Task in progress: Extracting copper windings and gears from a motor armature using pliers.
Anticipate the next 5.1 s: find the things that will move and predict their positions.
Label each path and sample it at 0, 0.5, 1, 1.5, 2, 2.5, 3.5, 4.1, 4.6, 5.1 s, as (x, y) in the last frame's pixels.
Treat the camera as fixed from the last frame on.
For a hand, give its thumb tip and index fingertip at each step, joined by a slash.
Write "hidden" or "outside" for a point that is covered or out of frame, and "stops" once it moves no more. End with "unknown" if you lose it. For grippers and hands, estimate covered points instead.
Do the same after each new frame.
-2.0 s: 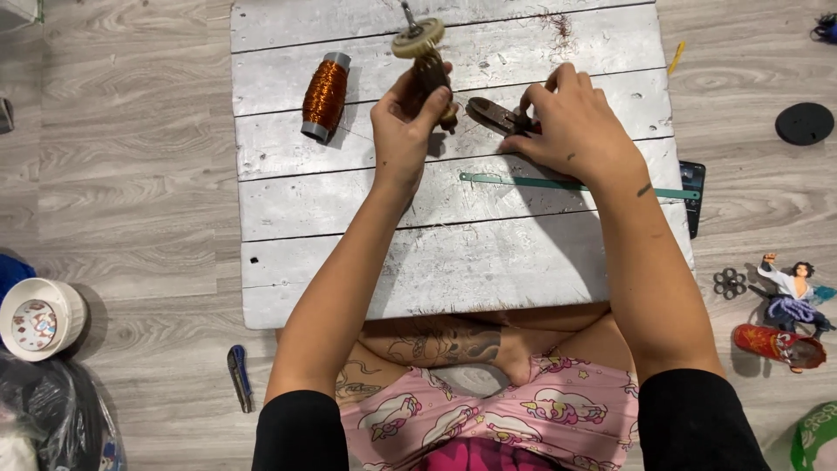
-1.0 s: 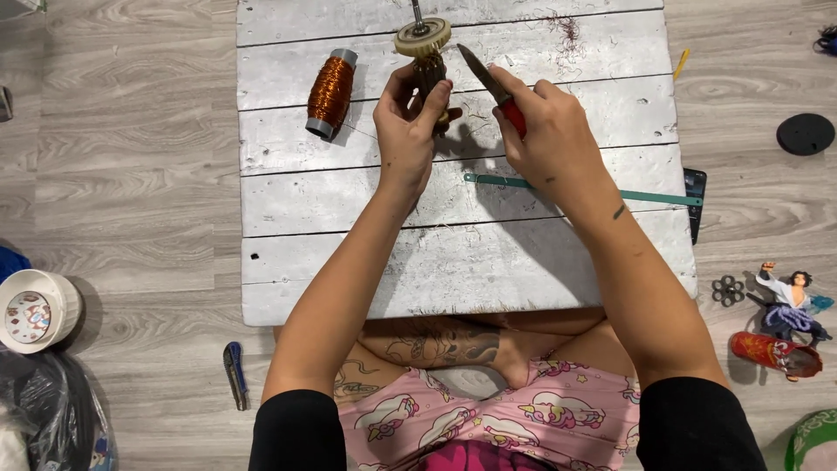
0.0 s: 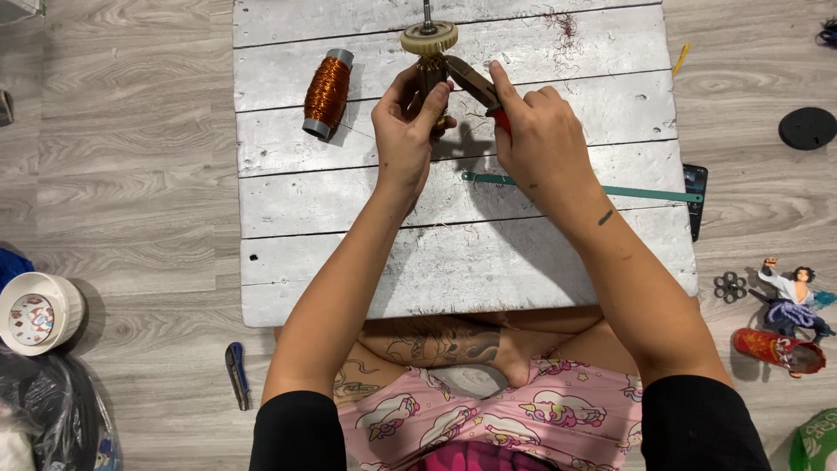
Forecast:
pliers with red and black handles: (489, 97) (486, 97) (480, 100) (477, 99) (479, 94) (472, 87) (494, 82) (488, 86) (480, 86) (479, 87)
left hand: (443, 89)/(436, 68) (448, 93)/(437, 73) (440, 91)/(432, 71) (440, 91)/(430, 69) (449, 92)/(438, 71) (443, 65)/(434, 52) (447, 78)/(425, 70) (450, 79)/(424, 65) (450, 77)/(415, 51) (446, 80)/(428, 57)
right hand: (502, 114)/(497, 62) (497, 114)/(494, 57) (496, 114)/(487, 64) (504, 119)/(496, 59) (499, 117)/(499, 55) (485, 113)/(493, 45) (504, 103)/(516, 39) (505, 106)/(505, 42) (505, 105)/(499, 43) (507, 104)/(496, 40)

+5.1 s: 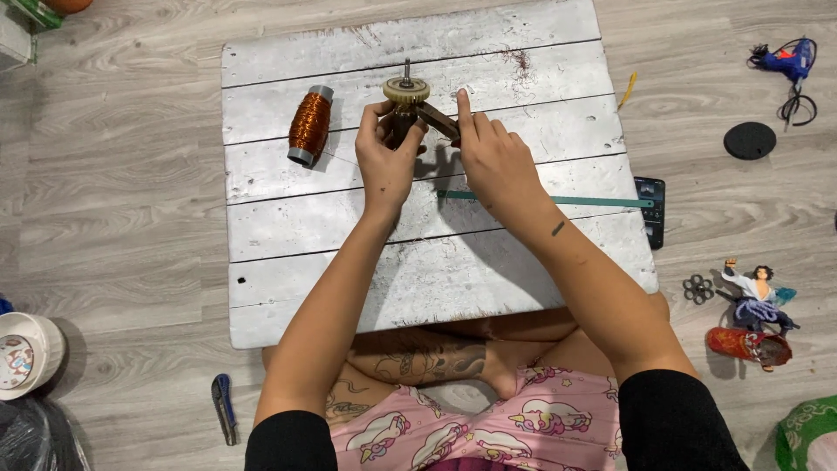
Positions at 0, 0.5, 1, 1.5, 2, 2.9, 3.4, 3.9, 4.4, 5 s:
pliers with red and black handles: (449, 128) (445, 131) (449, 127) (448, 120) (445, 126) (438, 128) (445, 132) (463, 126) (491, 115) (472, 133)
left hand: (419, 122)/(403, 105) (421, 123)/(404, 107) (422, 132)/(400, 107) (425, 127)/(407, 100) (430, 125)/(421, 93) (401, 104)/(417, 103) (400, 112)/(418, 107) (415, 132)/(414, 105) (441, 136)/(411, 81) (423, 125)/(374, 79)
right hand: (474, 142)/(460, 89) (472, 141)/(454, 91) (479, 136)/(464, 82) (474, 134)/(467, 82) (464, 136)/(459, 85) (467, 128)/(449, 83) (480, 141)/(475, 123) (496, 133)/(485, 112) (507, 137)/(502, 106) (495, 154)/(489, 121)

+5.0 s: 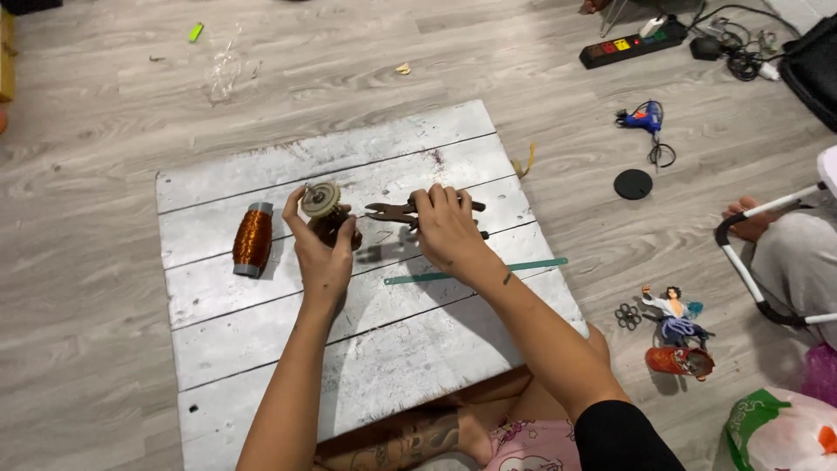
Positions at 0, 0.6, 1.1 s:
motor armature with cream plastic fan wheel: (330, 218) (362, 217) (360, 218)
left hand: (355, 221)/(303, 187) (377, 223)/(338, 179) (375, 224)/(337, 183)

